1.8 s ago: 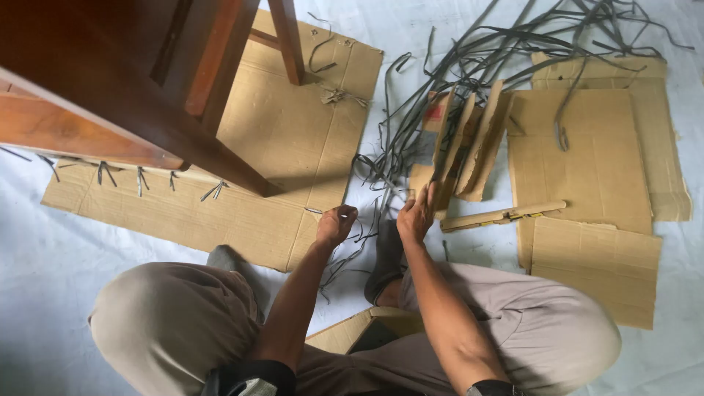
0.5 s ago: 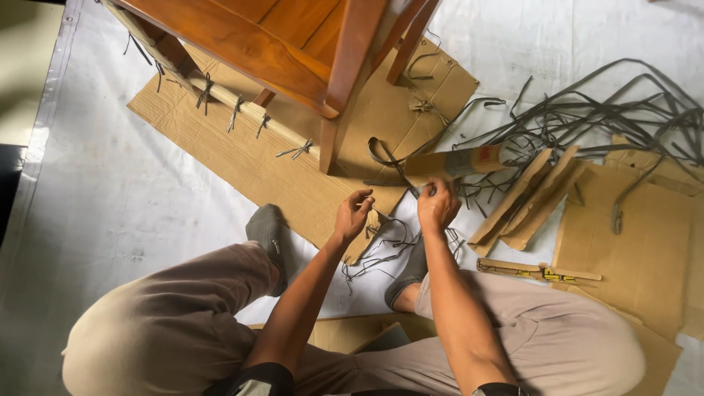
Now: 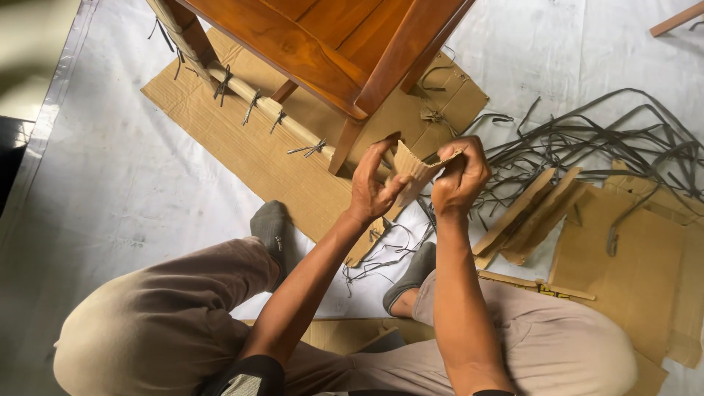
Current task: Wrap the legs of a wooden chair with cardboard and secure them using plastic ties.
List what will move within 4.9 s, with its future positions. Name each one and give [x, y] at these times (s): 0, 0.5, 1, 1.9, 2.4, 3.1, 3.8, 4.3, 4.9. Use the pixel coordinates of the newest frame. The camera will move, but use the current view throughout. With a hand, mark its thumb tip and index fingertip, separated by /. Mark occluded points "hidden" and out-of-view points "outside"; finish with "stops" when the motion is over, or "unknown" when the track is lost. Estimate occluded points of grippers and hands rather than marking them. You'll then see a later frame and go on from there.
folded cardboard strip: [414, 171] [347, 137] [345, 136] [348, 126] [342, 139] [345, 145] [342, 149] [342, 149] [347, 146]
dark plastic tie: hidden hidden hidden hidden hidden [410, 224] [445, 142] [359, 143] [320, 139]
left hand: [414, 175]/[397, 133] [345, 143]/[331, 128] [340, 140]/[331, 113] [361, 130]/[359, 123] [350, 144]/[345, 142] [372, 141]/[352, 134] [375, 146]/[352, 129] [367, 149]/[349, 136] [359, 166]/[339, 111]
right hand: [456, 149]/[440, 159] [367, 140]/[371, 114] [350, 139]/[369, 105] [344, 135]/[363, 107] [344, 152]/[362, 124] [407, 227]/[413, 236] [452, 152]/[446, 160] [366, 144]/[362, 136] [337, 157]/[357, 141]

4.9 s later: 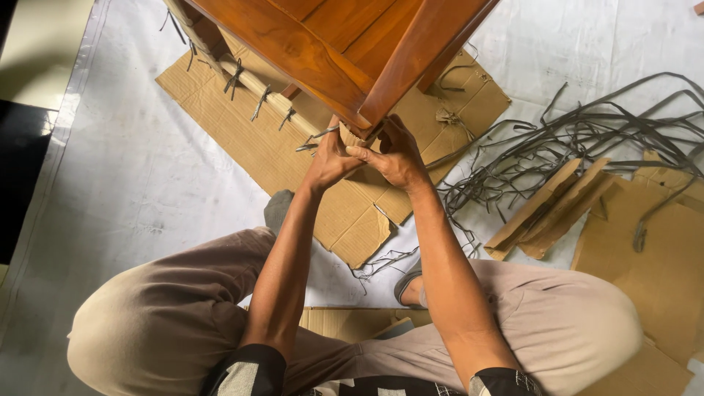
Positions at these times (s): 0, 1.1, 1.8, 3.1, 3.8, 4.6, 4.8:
dark plastic tie: [330, 131] [340, 182] [345, 181] [341, 158] [352, 160] [365, 154] [367, 152]
left hand: [369, 159]/[350, 103] [356, 150]/[353, 152] [359, 152]/[361, 153] [357, 168]/[360, 160] [356, 171]/[357, 163] [364, 174]/[362, 170] [364, 160]/[361, 157]
right hand: [346, 150]/[367, 134] [361, 154]/[374, 167] [366, 146]/[369, 151] [362, 147]/[368, 160] [371, 148]/[363, 155] [377, 153]/[365, 147] [372, 156]/[367, 154]

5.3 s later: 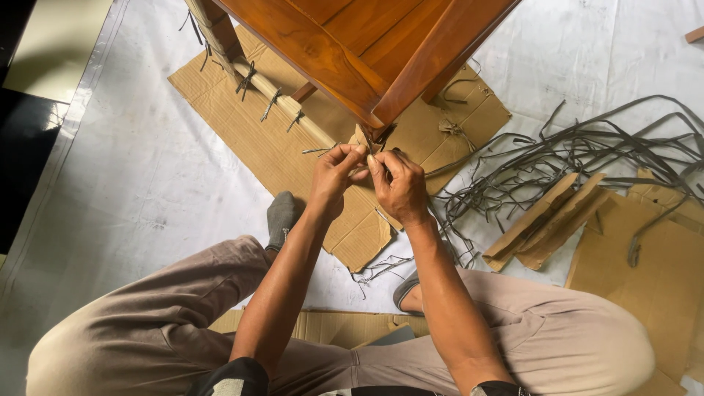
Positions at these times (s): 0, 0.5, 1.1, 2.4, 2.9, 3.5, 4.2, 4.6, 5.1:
left hand: [363, 147]/[364, 153] [357, 156]/[363, 152] [351, 158]/[349, 158] [341, 151]/[353, 159] [329, 136]/[341, 143] [334, 135]/[344, 144] [363, 159]/[366, 167] [357, 160]/[365, 157] [360, 158]/[364, 157]
right hand: [371, 157]/[373, 168] [370, 161]/[371, 163] [362, 157]/[360, 161] [384, 150]/[380, 153] [383, 153]/[379, 157] [383, 150]/[381, 156] [366, 169]/[361, 165] [370, 167]/[368, 169] [372, 164]/[381, 165]

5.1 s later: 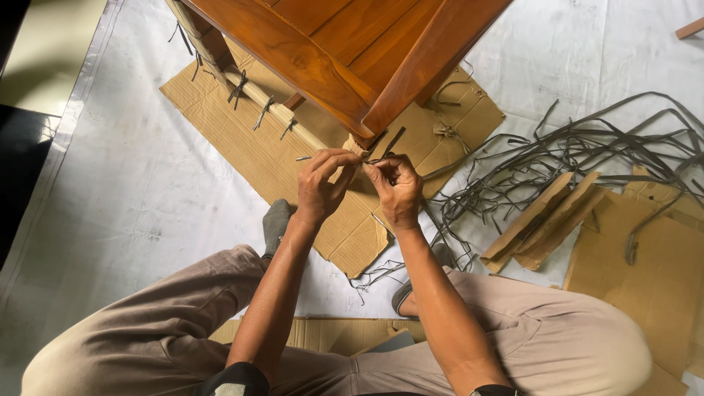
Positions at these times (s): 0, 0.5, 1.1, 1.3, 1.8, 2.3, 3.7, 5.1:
dark plastic tie: [372, 157] [368, 159] [369, 156] [366, 157] [365, 159] [361, 161] stops
left hand: [354, 161]/[359, 160] [355, 165]/[359, 164] [356, 163]/[359, 163] [356, 165]/[354, 159] [355, 164]/[354, 162] [355, 152]/[353, 153] [364, 178]/[356, 183] [397, 226]/[392, 228]
right hand: [367, 167]/[376, 168] [368, 165]/[373, 165] [361, 167]/[363, 161] [359, 174]/[358, 170] [357, 175]/[358, 173] [357, 177]/[365, 180] [389, 205]/[387, 201] [474, 198]/[480, 196]

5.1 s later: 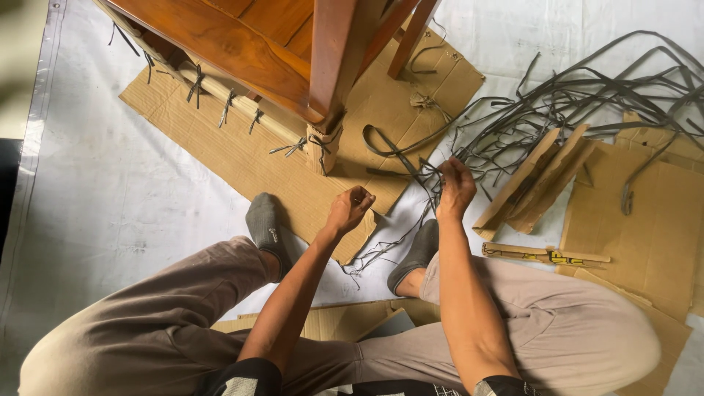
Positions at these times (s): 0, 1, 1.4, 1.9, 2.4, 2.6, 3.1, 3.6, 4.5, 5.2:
dark plastic tie: [433, 171] [361, 171] [360, 168] [352, 185] [343, 165] [352, 159] [308, 118] [298, 129] [317, 159] [322, 162]
left hand: [373, 200]/[370, 203] [369, 172]/[369, 183] [312, 163]/[324, 171] [324, 174]/[335, 181] [326, 167]/[333, 173] [287, 154]/[295, 156] [302, 117]/[309, 108] [290, 137]/[288, 132] [319, 152]/[318, 150] [325, 159]/[323, 159]
right hand: [445, 161]/[451, 158] [371, 172]/[364, 174] [403, 170]/[402, 181] [390, 165]/[398, 158] [366, 173]/[365, 175] [387, 148]/[390, 157] [340, 115]/[345, 124] [348, 118]/[351, 124] [319, 161]/[317, 163] [332, 167]/[331, 172]

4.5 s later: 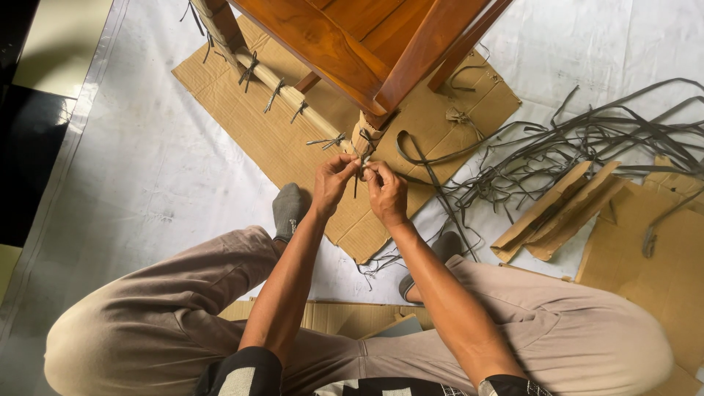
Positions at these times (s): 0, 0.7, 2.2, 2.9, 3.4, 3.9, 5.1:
left hand: [365, 159]/[364, 157] [370, 167]/[367, 166] [357, 173]/[352, 175] [357, 157]/[358, 163] [362, 166]/[363, 156] [358, 171]/[356, 168] [344, 157]/[344, 158]
right hand: [365, 169]/[362, 169] [375, 176]/[373, 180] [365, 171]/[356, 165] [364, 167]/[363, 167] [366, 168]/[363, 165] [373, 172]/[373, 167] [385, 155]/[393, 160]

